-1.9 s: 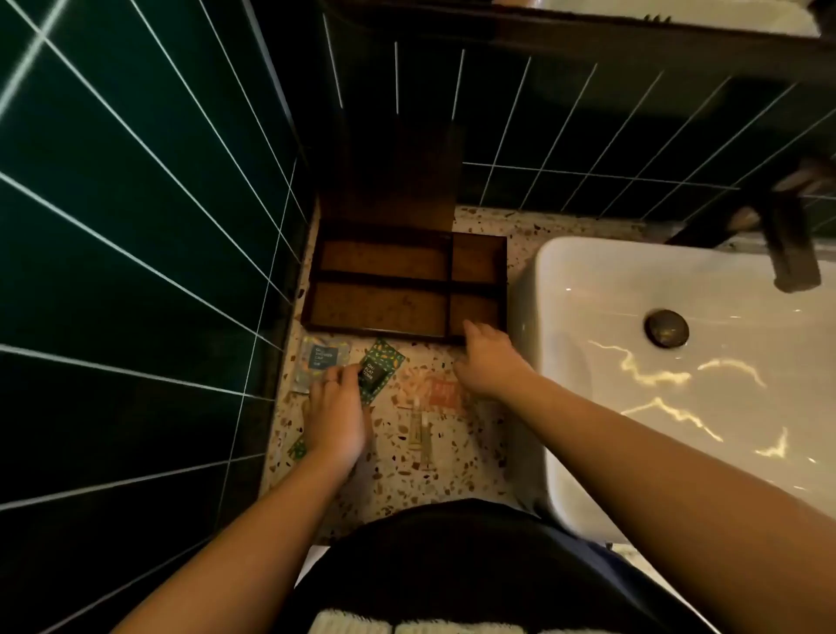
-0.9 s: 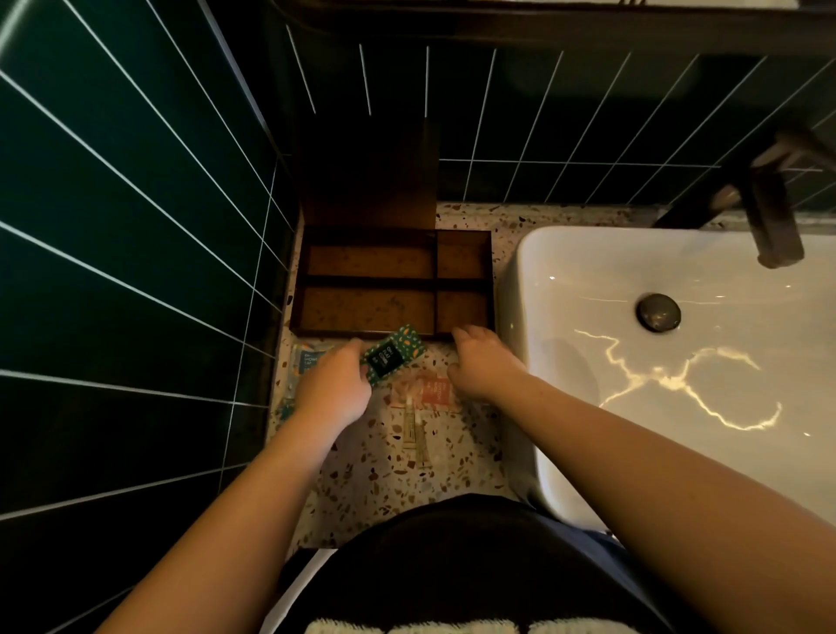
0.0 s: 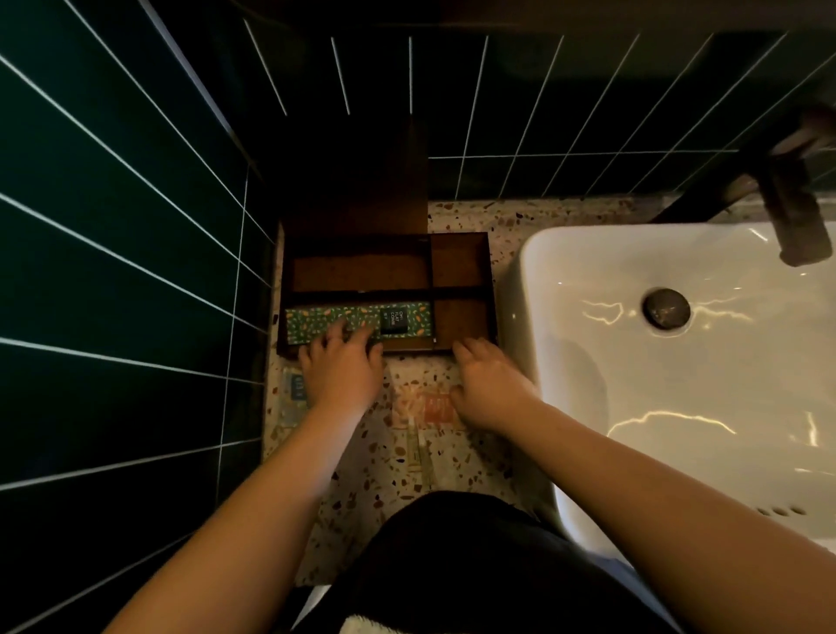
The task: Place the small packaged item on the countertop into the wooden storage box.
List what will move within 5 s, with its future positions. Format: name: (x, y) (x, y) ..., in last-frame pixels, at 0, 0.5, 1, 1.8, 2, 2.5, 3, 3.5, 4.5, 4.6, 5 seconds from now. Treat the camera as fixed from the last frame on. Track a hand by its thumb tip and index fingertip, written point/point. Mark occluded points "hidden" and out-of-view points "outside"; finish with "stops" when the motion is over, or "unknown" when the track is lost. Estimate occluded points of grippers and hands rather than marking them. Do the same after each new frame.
small blue sachet: (298, 393) (298, 393) (308, 393) (326, 393) (331, 389) (321, 312) (320, 321) (316, 310) (312, 323) stops
small orange sachet: (426, 408) (426, 408) (418, 407) (427, 399) (429, 370) (377, 302) (364, 330) stops
left hand: (376, 346)/(367, 327) (369, 337)/(361, 326) (325, 409)/(299, 371) (330, 400)/(318, 396) (331, 383)/(328, 388) (307, 314)/(308, 275) (312, 329)/(296, 291) (334, 335)/(334, 302) (403, 423)/(401, 395) (408, 432)/(408, 403) (406, 446)/(403, 418)
right hand: (449, 385)/(455, 336) (449, 384)/(454, 334) (441, 420)/(426, 388) (430, 401)/(446, 412) (432, 379)/(445, 387) (399, 304)/(393, 292) (395, 331)/(374, 305) (389, 355)/(375, 330) (430, 449)/(424, 417) (428, 456)/(424, 422) (445, 448)/(432, 420)

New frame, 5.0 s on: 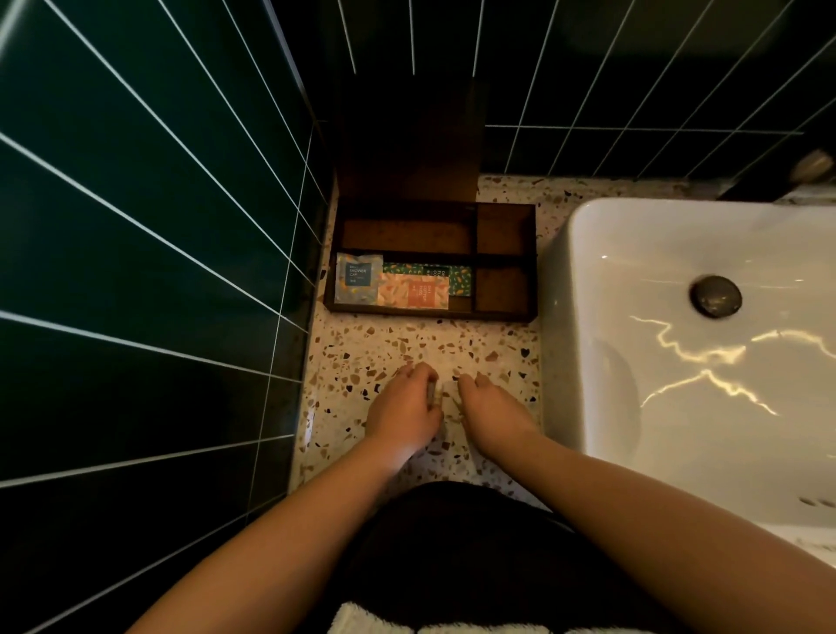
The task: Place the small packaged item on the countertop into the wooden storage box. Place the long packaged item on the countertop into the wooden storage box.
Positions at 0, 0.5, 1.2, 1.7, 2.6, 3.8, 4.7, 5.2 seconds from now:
small pale tube: (431, 396) (421, 390) (413, 301) (452, 289) stops
small pale tube: (463, 412) (471, 399) (491, 285) (468, 288) stops
left hand: (437, 404)/(436, 378) (424, 389)/(419, 386) (425, 298)/(417, 299) (453, 276)/(445, 288) (447, 282)/(448, 278) outside outside outside
right hand: (475, 410)/(464, 384) (466, 400)/(472, 387) (475, 291)/(480, 287) (467, 270)/(475, 267) (489, 275)/(492, 262) outside outside outside

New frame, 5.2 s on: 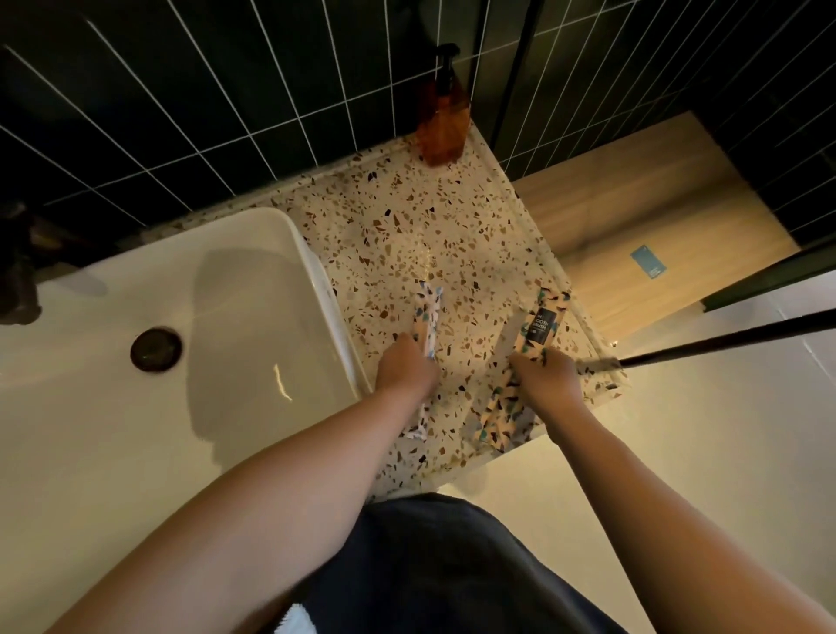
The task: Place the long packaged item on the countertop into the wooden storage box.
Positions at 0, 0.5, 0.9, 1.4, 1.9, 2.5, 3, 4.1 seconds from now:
long patterned packet with blue label: (423, 356) (240, 361) outside outside outside outside outside hidden
long toothbrush packet with black label: (524, 367) (363, 365) outside outside outside outside outside outside
left hand: (426, 358)/(414, 347) (239, 341)/(244, 344) outside outside outside outside outside outside
right hand: (517, 353)/(515, 364) (360, 342)/(358, 346) outside outside outside outside outside outside

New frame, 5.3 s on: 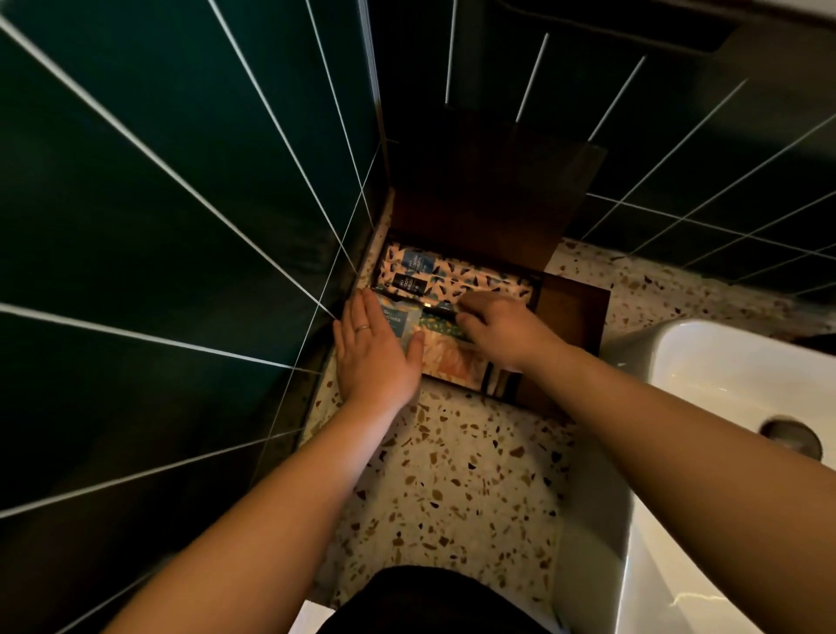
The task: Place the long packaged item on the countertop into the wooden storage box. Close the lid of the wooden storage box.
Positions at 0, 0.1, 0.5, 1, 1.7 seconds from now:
dark wooden box lid: (489, 191) (489, 191) (489, 191) (490, 192) (454, 295)
left hand: (419, 327)/(361, 284) (418, 319)/(363, 279) (438, 247)/(387, 205) (434, 224)/(395, 183) (331, 272)/(366, 270)
right hand: (460, 315)/(460, 305) (477, 302)/(478, 282) (546, 262)/(577, 227) (540, 257)/(569, 232) (553, 321)/(543, 313)

